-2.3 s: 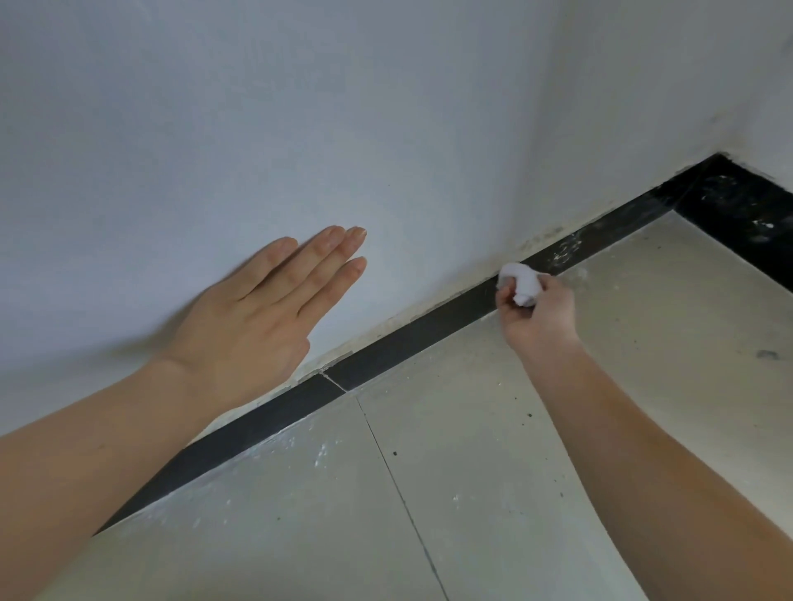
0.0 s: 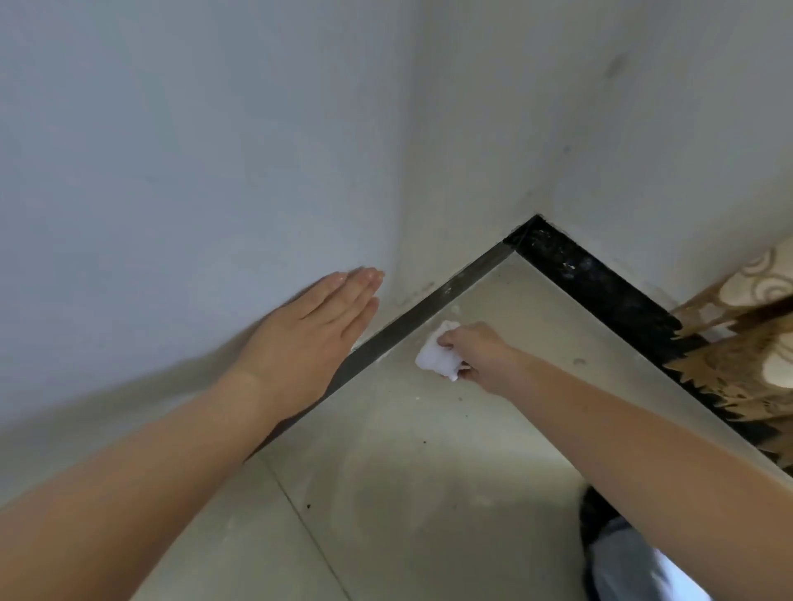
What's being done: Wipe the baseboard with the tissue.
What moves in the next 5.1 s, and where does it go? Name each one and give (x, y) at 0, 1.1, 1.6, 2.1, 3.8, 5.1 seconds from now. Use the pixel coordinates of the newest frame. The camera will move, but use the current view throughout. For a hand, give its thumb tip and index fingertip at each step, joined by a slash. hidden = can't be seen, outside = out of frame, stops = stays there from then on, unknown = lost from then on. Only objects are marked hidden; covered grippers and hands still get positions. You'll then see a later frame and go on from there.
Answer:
white tissue: (439, 354) (384, 349) (466, 301) (501, 259) (504, 277) (506, 252)
left hand: (346, 335)/(385, 283) (394, 285)/(427, 237) (397, 280)/(432, 234) (405, 283)/(439, 234) (442, 281)/(463, 225) (451, 277)/(464, 227)
right hand: (440, 344)/(445, 341) (400, 331)/(394, 333) (463, 296)/(460, 293) (507, 257)/(495, 257) (512, 264)/(505, 270) (495, 248)/(502, 242)

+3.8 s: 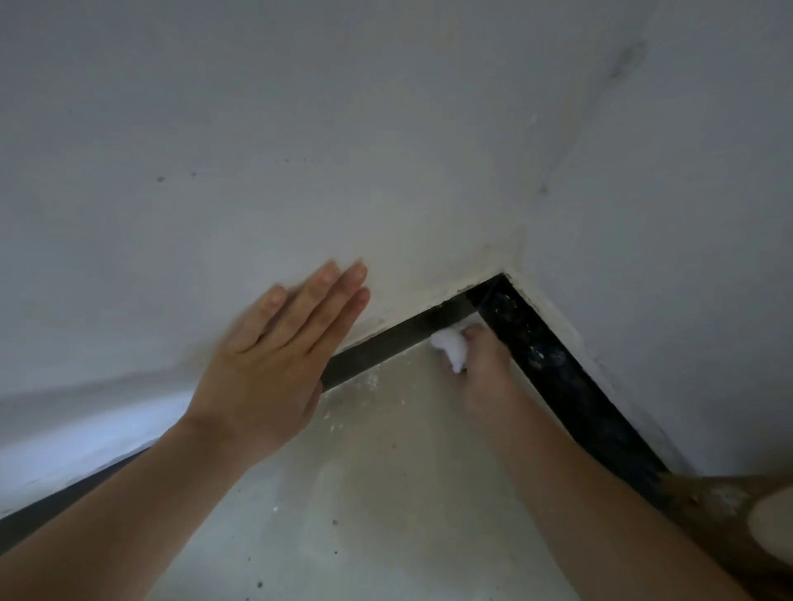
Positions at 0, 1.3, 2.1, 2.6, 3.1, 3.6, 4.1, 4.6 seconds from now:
white tissue: (451, 347) (444, 320) (350, 409) (487, 299) (482, 305) (488, 307) (498, 301) hidden
left hand: (312, 359)/(354, 281) (321, 358)/(356, 283) (319, 358)/(354, 282) (302, 350)/(361, 286) (303, 350)/(362, 290) (307, 351)/(360, 289) (317, 359)/(365, 299) (316, 359)/(367, 301)
right hand: (462, 332)/(457, 335) (428, 312)/(440, 306) (345, 407)/(348, 391) (510, 343)/(510, 349) (481, 334)/(479, 319) (498, 338)/(488, 319) (517, 345)/(511, 327) (502, 374)/(498, 363)

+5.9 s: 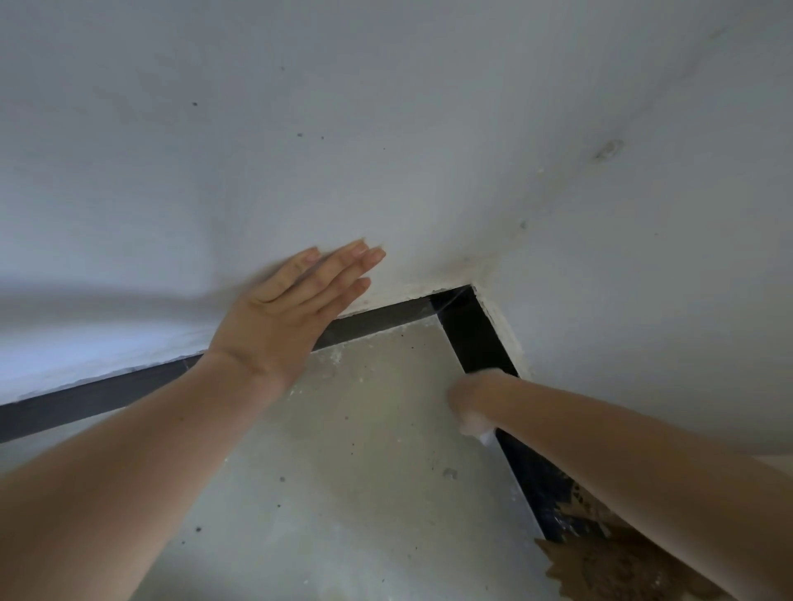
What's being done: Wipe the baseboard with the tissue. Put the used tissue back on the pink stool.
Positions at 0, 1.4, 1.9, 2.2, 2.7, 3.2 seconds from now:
white tissue: (484, 435) (366, 377) (310, 408) (415, 439) outside hidden
cream curtain with lace trim: (619, 558) (619, 558) (619, 558) (619, 558) (619, 558) outside
left hand: (313, 319)/(377, 279) (287, 327)/(353, 269) (324, 332)/(375, 270) (385, 359)/(420, 282) outside/(723, 461) outside
right hand: (465, 407)/(464, 406) (378, 369)/(378, 366) (313, 405)/(316, 393) (420, 450)/(404, 433) outside outside

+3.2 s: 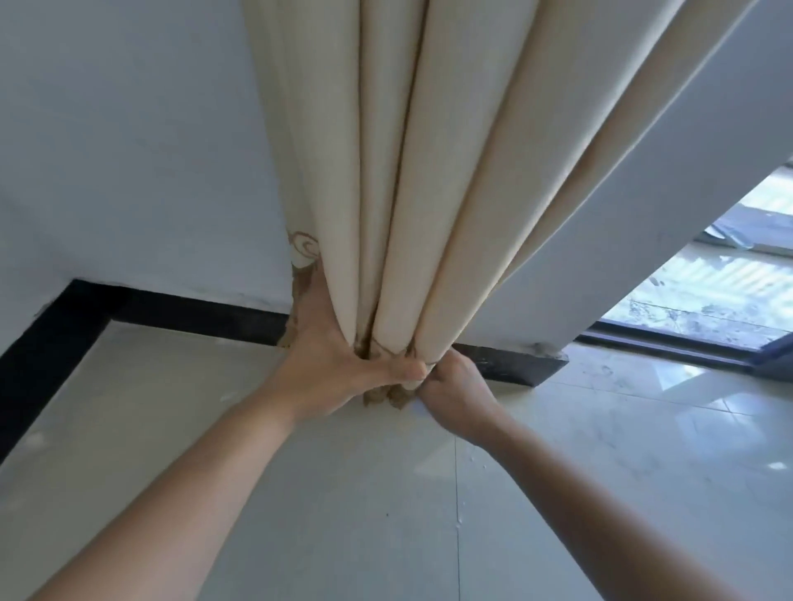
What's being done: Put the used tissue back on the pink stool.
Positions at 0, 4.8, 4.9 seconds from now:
cream curtain with lace trim: (428, 186) (175, 186) (174, 182)
left hand: (422, 368)/(371, 273) (117, 181)/(120, 209) (106, 181)/(107, 213)
right hand: (411, 375)/(389, 354) (288, 362)/(278, 367) (309, 378)/(294, 371)

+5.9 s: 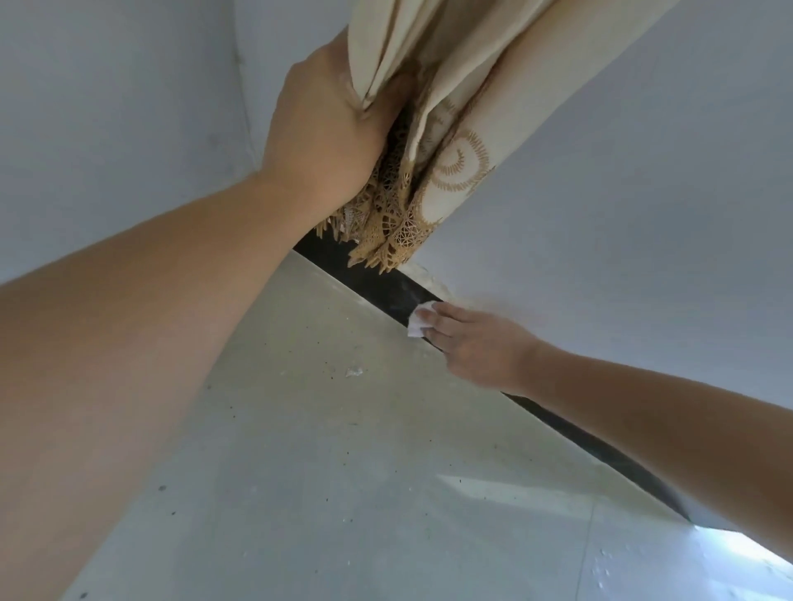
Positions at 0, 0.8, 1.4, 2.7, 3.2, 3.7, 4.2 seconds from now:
white tissue: (421, 318) (363, 303) (399, 308) (352, 291) (443, 351) (488, 422) (515, 487)
cream curtain with lace trim: (452, 99) (460, 94) (449, 103) (480, 31) (442, 51) (548, 118) (737, 123)
left hand: (402, 65)/(391, 94) (401, 65)/(394, 73) (402, 57)/(398, 68) (415, 90)/(377, 73) (369, 96)/(322, 50) (468, 198)/(421, 163) (580, 313)/(501, 222)
right hand: (468, 356)/(466, 353) (396, 333)/(379, 319) (441, 343)/(426, 331) (382, 318)/(361, 295) (471, 393)/(476, 388) (514, 449)/(494, 431) (538, 507)/(501, 469)

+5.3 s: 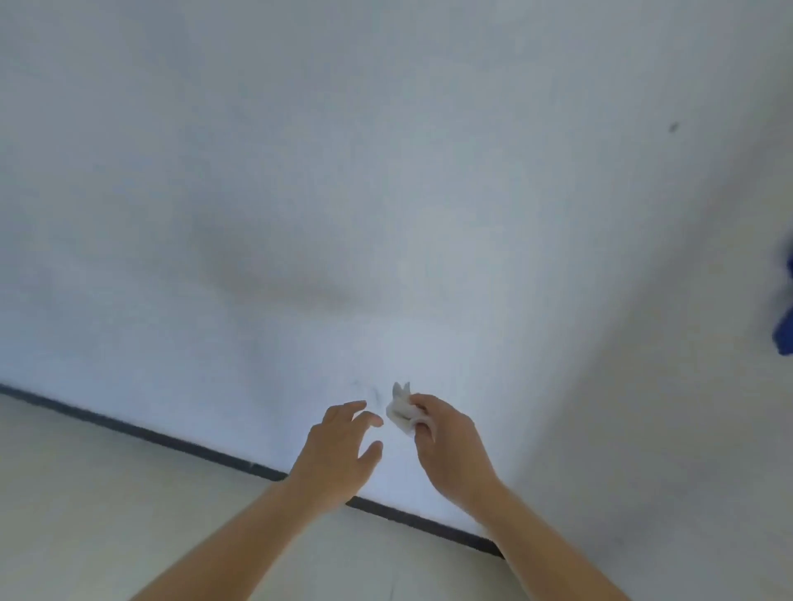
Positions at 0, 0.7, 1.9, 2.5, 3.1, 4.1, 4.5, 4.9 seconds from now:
white tissue: (404, 410) outside hidden outside outside outside outside outside
left hand: (382, 431)/(385, 410) outside unknown
right hand: (430, 425)/(408, 423) outside unknown

